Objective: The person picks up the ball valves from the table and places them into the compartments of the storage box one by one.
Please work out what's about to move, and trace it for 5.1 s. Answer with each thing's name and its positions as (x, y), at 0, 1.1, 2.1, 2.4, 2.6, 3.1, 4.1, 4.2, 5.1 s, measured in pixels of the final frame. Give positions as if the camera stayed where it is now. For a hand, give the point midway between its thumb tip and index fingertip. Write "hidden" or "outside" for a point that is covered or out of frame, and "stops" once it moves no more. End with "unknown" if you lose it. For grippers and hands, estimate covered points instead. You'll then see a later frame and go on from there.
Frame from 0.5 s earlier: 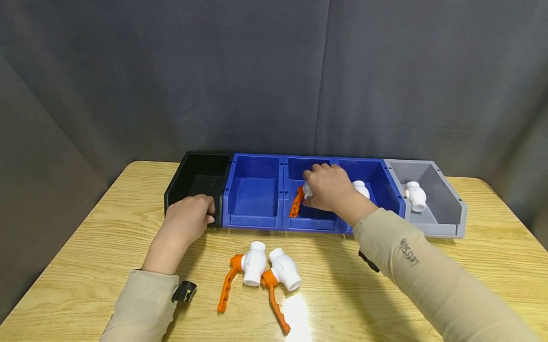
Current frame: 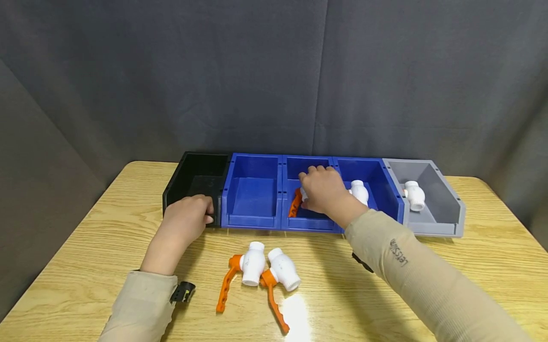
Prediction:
right hand: (302, 191) (301, 195) (302, 197) (303, 195) (305, 193) (305, 197) (318, 206) (323, 204) (360, 190)

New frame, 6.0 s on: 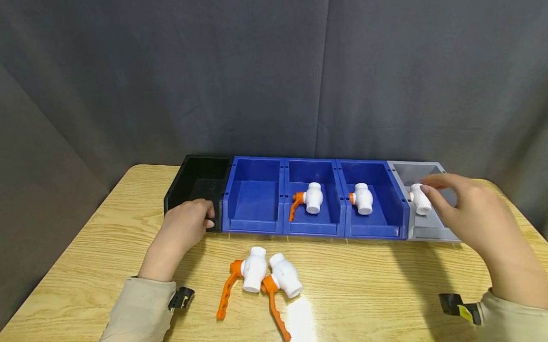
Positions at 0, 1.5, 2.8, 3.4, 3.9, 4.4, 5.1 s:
left hand: (216, 218) (217, 218) (219, 214) (233, 221) (258, 235) (271, 245) (287, 264)
right hand: (415, 185) (413, 226) stops

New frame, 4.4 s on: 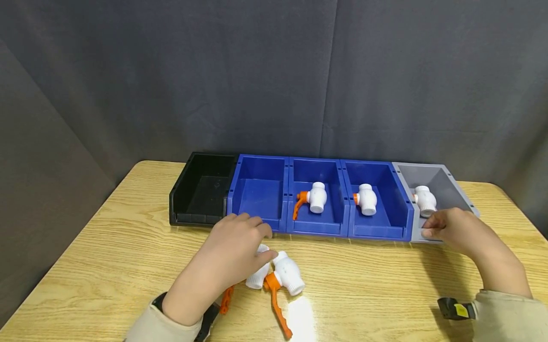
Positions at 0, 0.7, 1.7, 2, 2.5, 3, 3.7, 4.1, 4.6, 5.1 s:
white ball valve with orange handle: (283, 276) (283, 276) (286, 276) (286, 276) (290, 276) (297, 270) (293, 245) (275, 220) (270, 209) (271, 202)
left hand: (274, 243) (290, 262) (296, 273) (295, 272) (298, 272) (305, 271) (302, 245) (285, 223) (280, 212) (280, 204)

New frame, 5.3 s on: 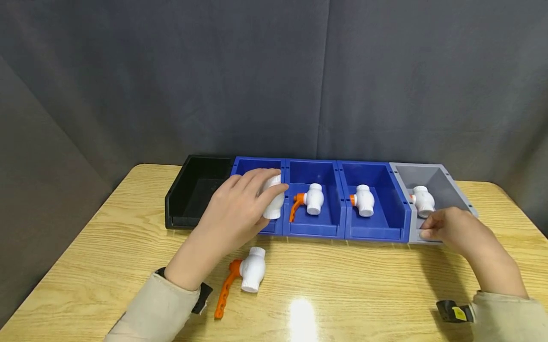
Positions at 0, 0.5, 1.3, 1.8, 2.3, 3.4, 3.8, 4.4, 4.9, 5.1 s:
white ball valve with orange handle: (269, 197) (265, 189) (262, 184) (260, 190) (259, 194) stops
left hand: (278, 201) (274, 194) (271, 188) (268, 191) (267, 194) (267, 194) (268, 194) (270, 196) (274, 197) (274, 200)

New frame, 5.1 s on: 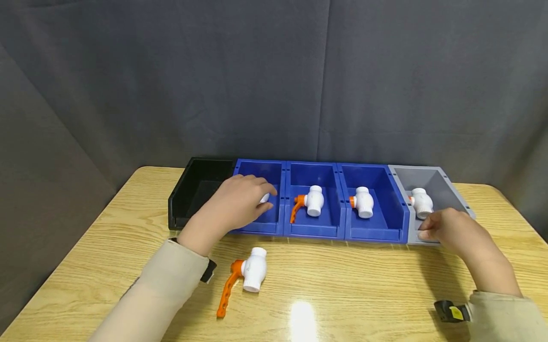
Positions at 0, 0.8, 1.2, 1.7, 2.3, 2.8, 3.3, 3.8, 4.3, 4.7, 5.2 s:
white ball valve with orange handle: (251, 271) (251, 271) (251, 271) (251, 271) (251, 271) (253, 271) (253, 272) (252, 275) (244, 280) (225, 272) (212, 257)
left hand: (275, 201) (271, 220) (269, 236) (270, 258) (274, 269) (271, 273) (271, 273) (270, 277) (256, 282) (237, 274) (221, 255)

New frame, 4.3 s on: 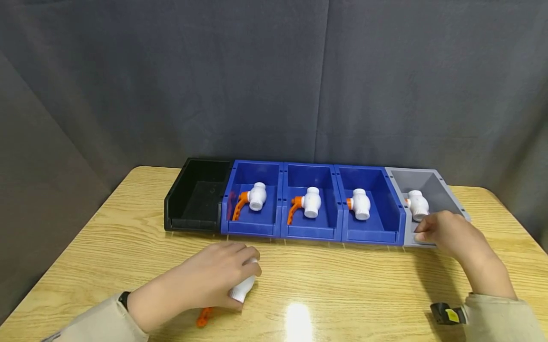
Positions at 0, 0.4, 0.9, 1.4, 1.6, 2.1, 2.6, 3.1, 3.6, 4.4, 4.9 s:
white ball valve with orange handle: (241, 282) (222, 274) (209, 259) (200, 243) (197, 235) (198, 213) (203, 196) (203, 181) (203, 182) (205, 194) (207, 198)
left hand: (252, 284) (234, 276) (217, 256) (209, 241) (206, 233) (208, 216) (216, 196) (216, 190) (217, 189) (219, 195) (220, 195)

